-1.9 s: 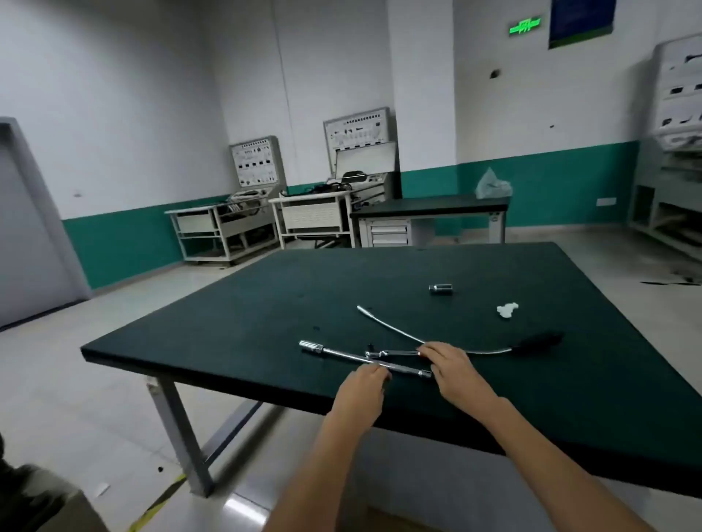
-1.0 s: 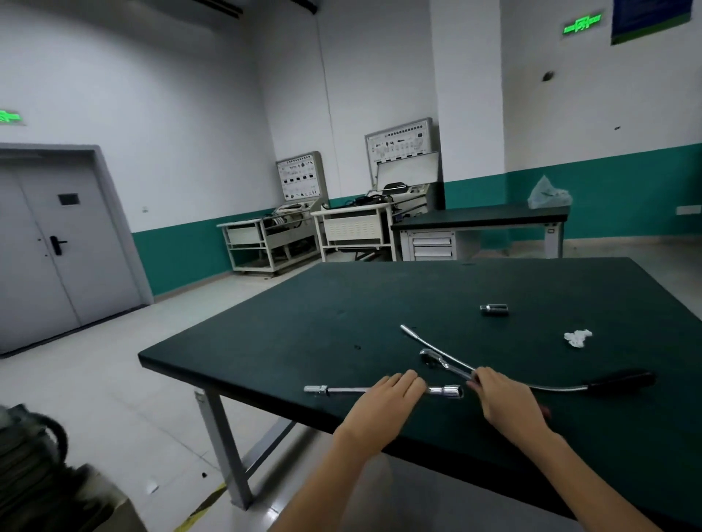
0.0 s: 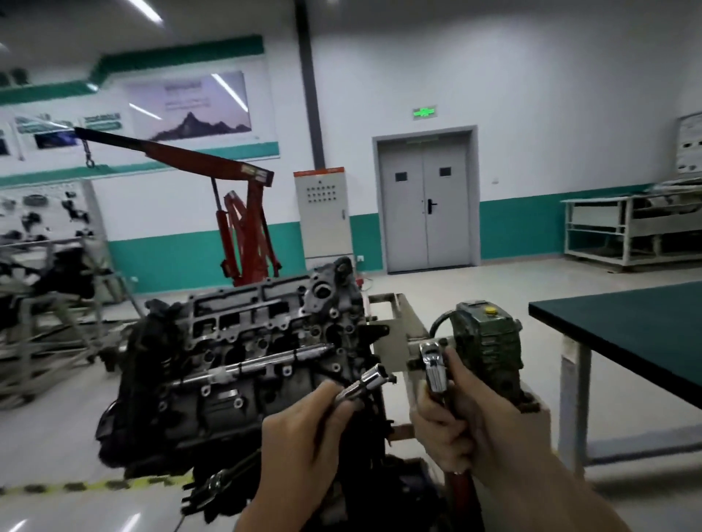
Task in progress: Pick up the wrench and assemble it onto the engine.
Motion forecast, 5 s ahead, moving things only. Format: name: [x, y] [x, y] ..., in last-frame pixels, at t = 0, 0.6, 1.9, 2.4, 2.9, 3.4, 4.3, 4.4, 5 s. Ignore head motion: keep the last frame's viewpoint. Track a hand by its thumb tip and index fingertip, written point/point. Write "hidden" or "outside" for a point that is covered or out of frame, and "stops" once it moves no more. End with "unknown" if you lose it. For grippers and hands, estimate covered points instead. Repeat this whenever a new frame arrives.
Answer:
ratchet wrench with red handle: [450, 433] [344, 447] [289, 430] [288, 415] [250, 443] [278, 453] [263, 423] [279, 382] [264, 418]
chrome extension bar with socket: [291, 437] [199, 454] [230, 338] [245, 343] hidden hidden hidden hidden hidden
left hand: [351, 394]/[338, 411] [260, 406]/[252, 426] [258, 316]/[267, 328] [263, 328]/[271, 336] [255, 346]/[255, 347] [252, 346]/[237, 370] [212, 343]/[197, 384] [212, 339]/[184, 384] [210, 336]/[191, 379]
right hand: [438, 342]/[442, 419] [317, 360]/[337, 422] [287, 328]/[284, 395] [281, 329]/[270, 384] [235, 363]/[218, 413] [249, 496]/[274, 510] [254, 456]/[269, 465] [282, 398]/[294, 406] [262, 444]/[268, 454]

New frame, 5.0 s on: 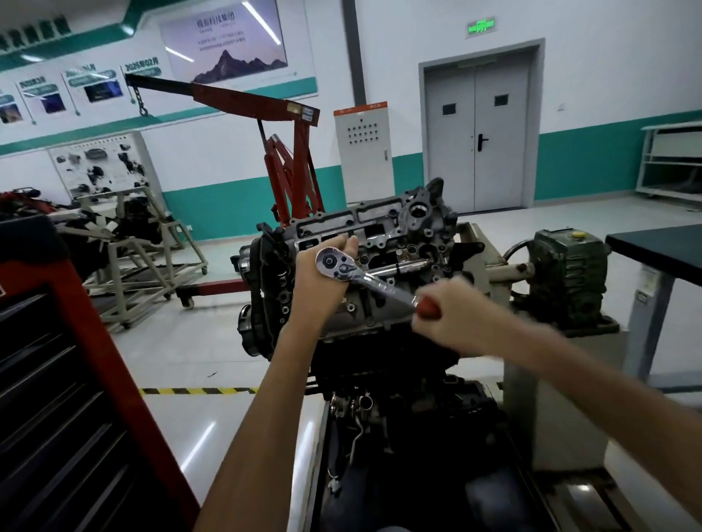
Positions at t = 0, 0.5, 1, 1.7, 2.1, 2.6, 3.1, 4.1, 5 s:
ratchet wrench with red handle: [410, 301] [363, 353] [377, 341] [382, 343] [420, 284] [386, 328] [362, 361] [419, 280] [370, 359]
left hand: [354, 237]/[345, 270] [349, 236]/[351, 261] [344, 240]/[342, 270] [348, 238]/[348, 269] [354, 239]/[345, 272] [344, 241]/[338, 274] [353, 240]/[365, 262] [350, 249]/[342, 284] [343, 241]/[353, 266]
right hand: [407, 322]/[421, 325] [343, 381]/[357, 386] [368, 367]/[389, 372] [371, 373]/[390, 378] [422, 301]/[434, 301] [378, 350]/[393, 354] [338, 395]/[353, 397] [425, 293]/[441, 291] [350, 387]/[373, 395]

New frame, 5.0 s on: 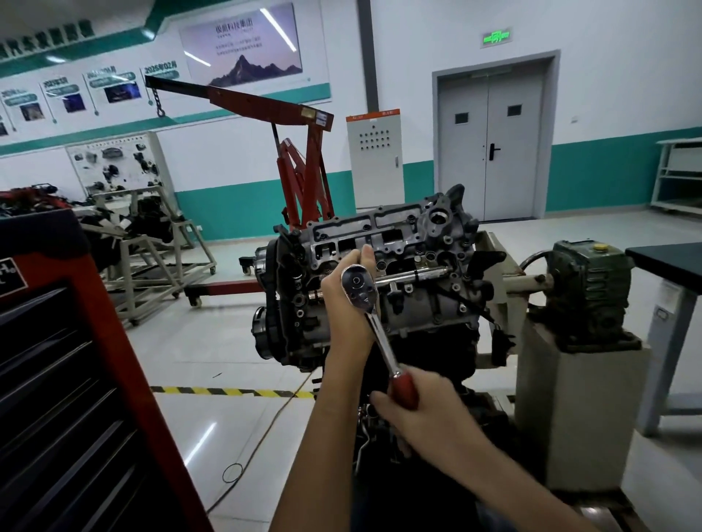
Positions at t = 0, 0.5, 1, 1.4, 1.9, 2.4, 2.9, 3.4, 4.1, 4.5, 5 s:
ratchet wrench with red handle: [394, 367] [441, 306] [429, 298] [370, 375] [422, 338] [451, 288] [432, 336] [385, 374] [387, 368] [432, 336] [455, 287]
left hand: [368, 244]/[380, 270] [379, 254]/[366, 293] [373, 254]/[360, 291] [361, 244]/[359, 282] [363, 247]/[362, 288] [384, 246]/[371, 285] [378, 245]/[378, 280] [378, 243]/[377, 279] [371, 246]/[372, 280] [375, 251]/[370, 285] [382, 251]/[370, 283]
right hand: [372, 395]/[397, 405] [438, 321]/[457, 328] [427, 315]/[443, 320] [348, 403]/[357, 405] [414, 354]/[432, 359] [452, 300]/[467, 301] [422, 357]/[436, 362] [362, 410]/[373, 402] [369, 394]/[383, 393] [426, 353]/[441, 353] [455, 299]/[469, 295]

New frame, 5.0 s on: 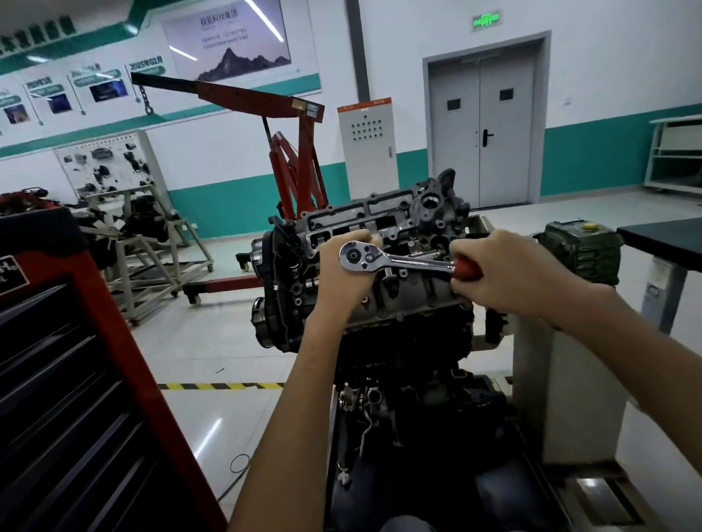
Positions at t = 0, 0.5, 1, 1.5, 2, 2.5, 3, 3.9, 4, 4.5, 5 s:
ratchet wrench with red handle: [445, 267] [417, 322] [380, 356] [407, 332] [446, 267] [432, 295] [394, 347] [440, 265] [435, 286] [431, 283] [382, 352]
right hand: [446, 278]/[459, 274] [410, 343]/[428, 347] [358, 391]/[380, 391] [394, 356]/[414, 357] [449, 276]/[463, 269] [429, 314]/[439, 317] [369, 373]/[387, 377] [443, 279]/[460, 279] [433, 302]/[448, 303] [434, 302]/[446, 304] [367, 372]/[382, 378]

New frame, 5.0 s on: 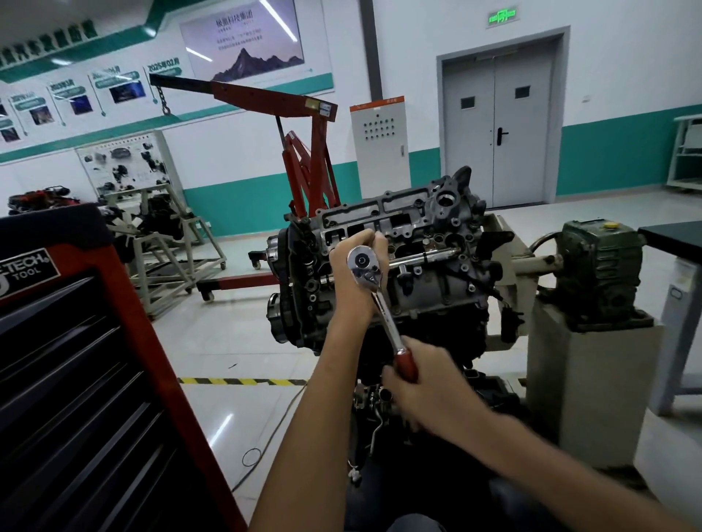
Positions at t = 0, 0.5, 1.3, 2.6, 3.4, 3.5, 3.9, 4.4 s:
ratchet wrench with red handle: [398, 347] [412, 334] [385, 353] [391, 349] [417, 329] [443, 285] [395, 345] [445, 301]
right hand: [383, 367]/[397, 373] [398, 356]/[415, 360] [363, 377]/[378, 382] [368, 376]/[389, 384] [402, 350]/[420, 357] [443, 306]/[452, 309] [368, 377]/[387, 379] [439, 318]/[455, 318]

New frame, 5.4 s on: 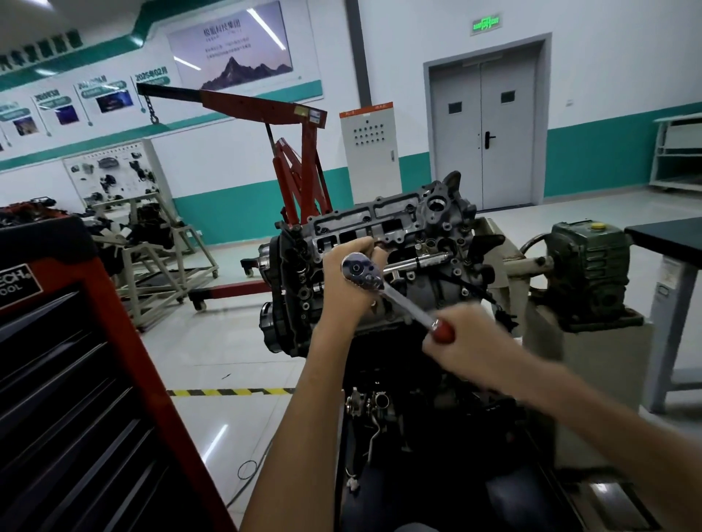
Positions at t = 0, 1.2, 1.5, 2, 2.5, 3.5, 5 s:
ratchet wrench with red handle: [428, 321] [394, 356] [452, 273] [412, 340] [385, 352] [441, 280] [429, 298]
left hand: [380, 249]/[377, 273] [390, 244]/[383, 269] [382, 249]/[373, 272] [373, 247]/[368, 269] [370, 248]/[363, 264] [376, 249]/[360, 268] [367, 249]/[355, 271]
right hand: [423, 339]/[441, 351] [373, 392]/[386, 399] [460, 287]/[467, 286] [405, 364]/[419, 372] [370, 380]/[384, 386] [439, 296]/[454, 298] [432, 316]/[440, 315]

